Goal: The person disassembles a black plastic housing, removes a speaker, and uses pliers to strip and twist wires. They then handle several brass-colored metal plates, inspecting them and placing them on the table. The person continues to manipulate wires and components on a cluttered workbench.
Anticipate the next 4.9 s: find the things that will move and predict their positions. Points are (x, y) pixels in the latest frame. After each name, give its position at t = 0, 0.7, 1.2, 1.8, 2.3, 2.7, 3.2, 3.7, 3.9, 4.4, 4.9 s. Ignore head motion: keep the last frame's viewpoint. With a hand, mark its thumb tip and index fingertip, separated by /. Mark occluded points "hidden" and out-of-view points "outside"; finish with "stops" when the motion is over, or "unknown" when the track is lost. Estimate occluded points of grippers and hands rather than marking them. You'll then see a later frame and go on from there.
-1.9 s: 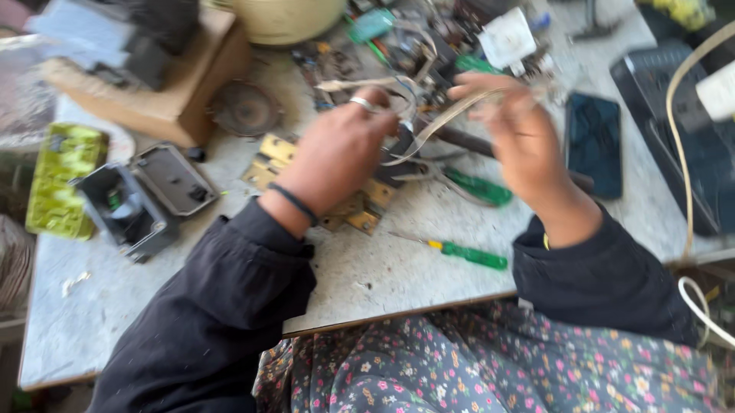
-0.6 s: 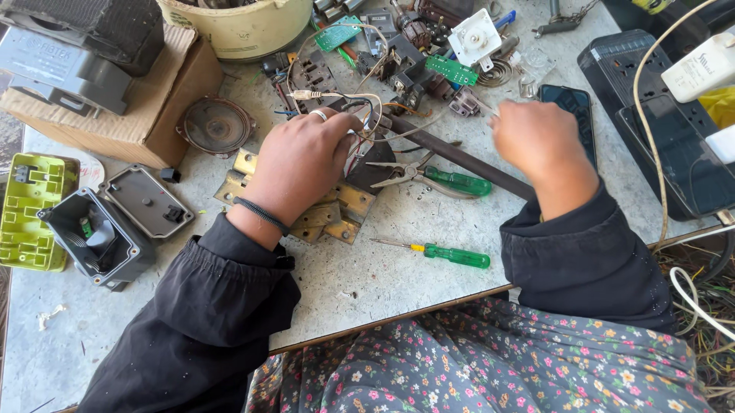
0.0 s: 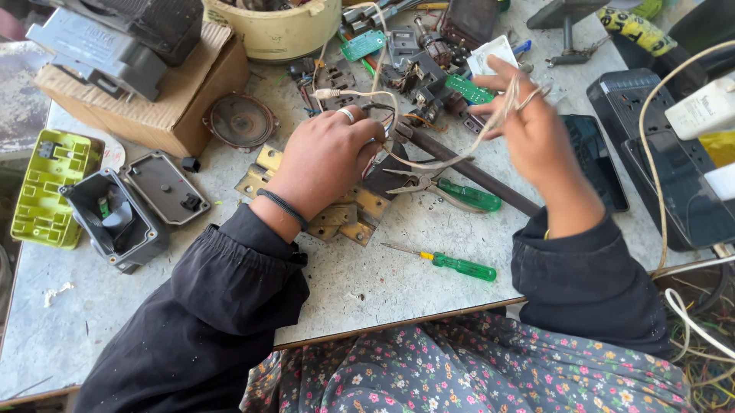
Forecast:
beige cable with plug: (465, 147) (400, 123) (466, 123) (437, 167) (423, 159) (458, 139) (466, 123) (456, 144) (449, 148) (456, 148) (461, 150)
thin dark red wire: hidden hidden hidden hidden hidden hidden (357, 170) (387, 191) (389, 227) (389, 251) (385, 250)
left hand: (378, 146)/(375, 141) (388, 134)/(381, 120) (399, 164)/(430, 121) (380, 150)/(383, 121) (382, 159)/(384, 134) (344, 130)/(340, 114) (354, 127)/(354, 111) (377, 149)/(386, 135) (382, 152)/(391, 134) (404, 168)/(404, 150) (406, 172)/(405, 155)
right hand: (495, 104)/(489, 61) (420, 184)/(410, 122) (455, 147)/(476, 78) (474, 155)/(471, 135) (433, 166)/(431, 148) (464, 138)/(465, 141) (494, 134)/(485, 135) (442, 168)/(449, 150) (431, 178)/(434, 156) (441, 171)/(436, 150) (445, 166)/(438, 148)

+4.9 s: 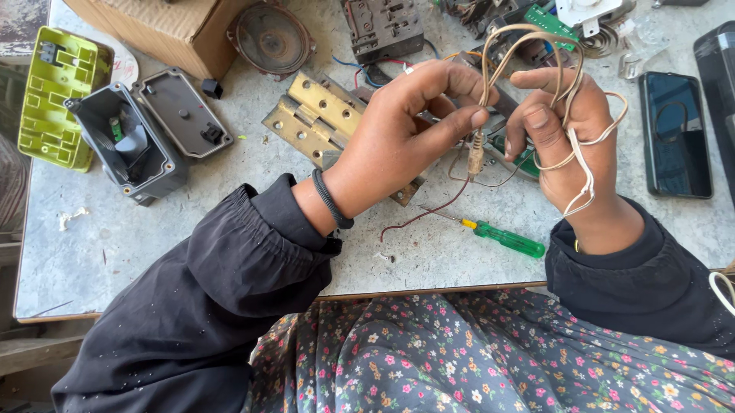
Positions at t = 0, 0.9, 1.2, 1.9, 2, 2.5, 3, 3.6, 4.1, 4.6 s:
beige cable with plug: (559, 98) (695, 77) (730, 65) (715, 71) (717, 77) (555, 175) (568, 215) (493, 227) (520, 251) (529, 375)
thin dark red wire: (436, 209) hidden hidden (472, 92) (477, 98) (512, 216) (494, 230) (475, 245) (512, 269) hidden
left hand: (481, 117)/(484, 95) (503, 187)/(541, 93) (486, 134)/(515, 52) (457, 68)/(479, 33) (462, 72)/(486, 37) (513, 194)/(543, 187) (536, 324)/(588, 176) (516, 177)/(512, 213) (526, 265)/(544, 241) (507, 363)/(529, 310)
right hand: (531, 116)/(521, 92) (667, 68)/(656, 56) (706, 54)/(698, 41) (715, 52)/(692, 57) (693, 60)/(675, 60) (506, 227)/(503, 139) (525, 220)/(510, 227) (526, 244)/(494, 235) (473, 267)/(489, 231) (552, 366)/(516, 344)

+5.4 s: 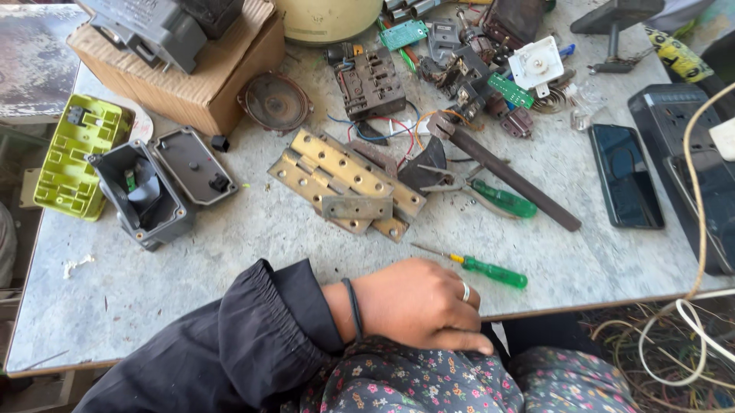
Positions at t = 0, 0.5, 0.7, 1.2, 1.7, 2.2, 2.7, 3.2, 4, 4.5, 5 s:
small tarnished brass latch plate: hidden hidden hidden hidden hidden hidden hidden hidden hidden outside (667, 53)
left hand: (481, 355)/(457, 333) (482, 337)/(457, 322) (476, 333)/(452, 320) (476, 347)/(455, 334) (458, 385)/(442, 364) (439, 374)/(415, 353) (434, 299)/(425, 296) (421, 303)/(422, 303) (441, 325)/(436, 315) (389, 256)/(397, 213) (362, 179)/(374, 141)
right hand: (514, 215)/(512, 220) (497, 208)/(502, 212) (494, 212)/(502, 214) (507, 270)/(516, 258) outside/(529, 390) (540, 166)/(525, 143) (597, 84)/(583, 74) (623, 74)/(622, 57) (640, 73)/(678, 44) (732, 24)/outside (667, 56)/(650, 33)

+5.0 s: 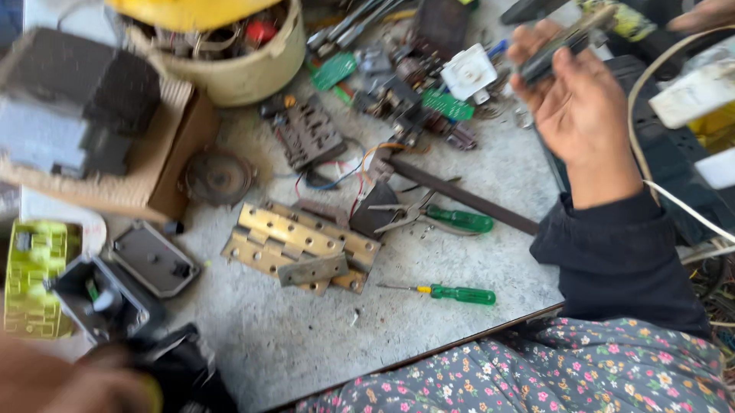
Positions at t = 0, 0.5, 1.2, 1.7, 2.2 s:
small tarnished brass latch plate: (563, 48) (368, 274) (394, 293) (382, 281) (381, 268)
left hand: (257, 298)/(258, 260) (346, 305)/(316, 224) (342, 305)/(343, 261) (327, 289)/(338, 280) (318, 278)/(339, 252)
right hand: (563, 52)/(544, 31) (409, 273)/(386, 279) (431, 272)/(414, 282) (427, 251)/(397, 288) (427, 252)/(400, 277)

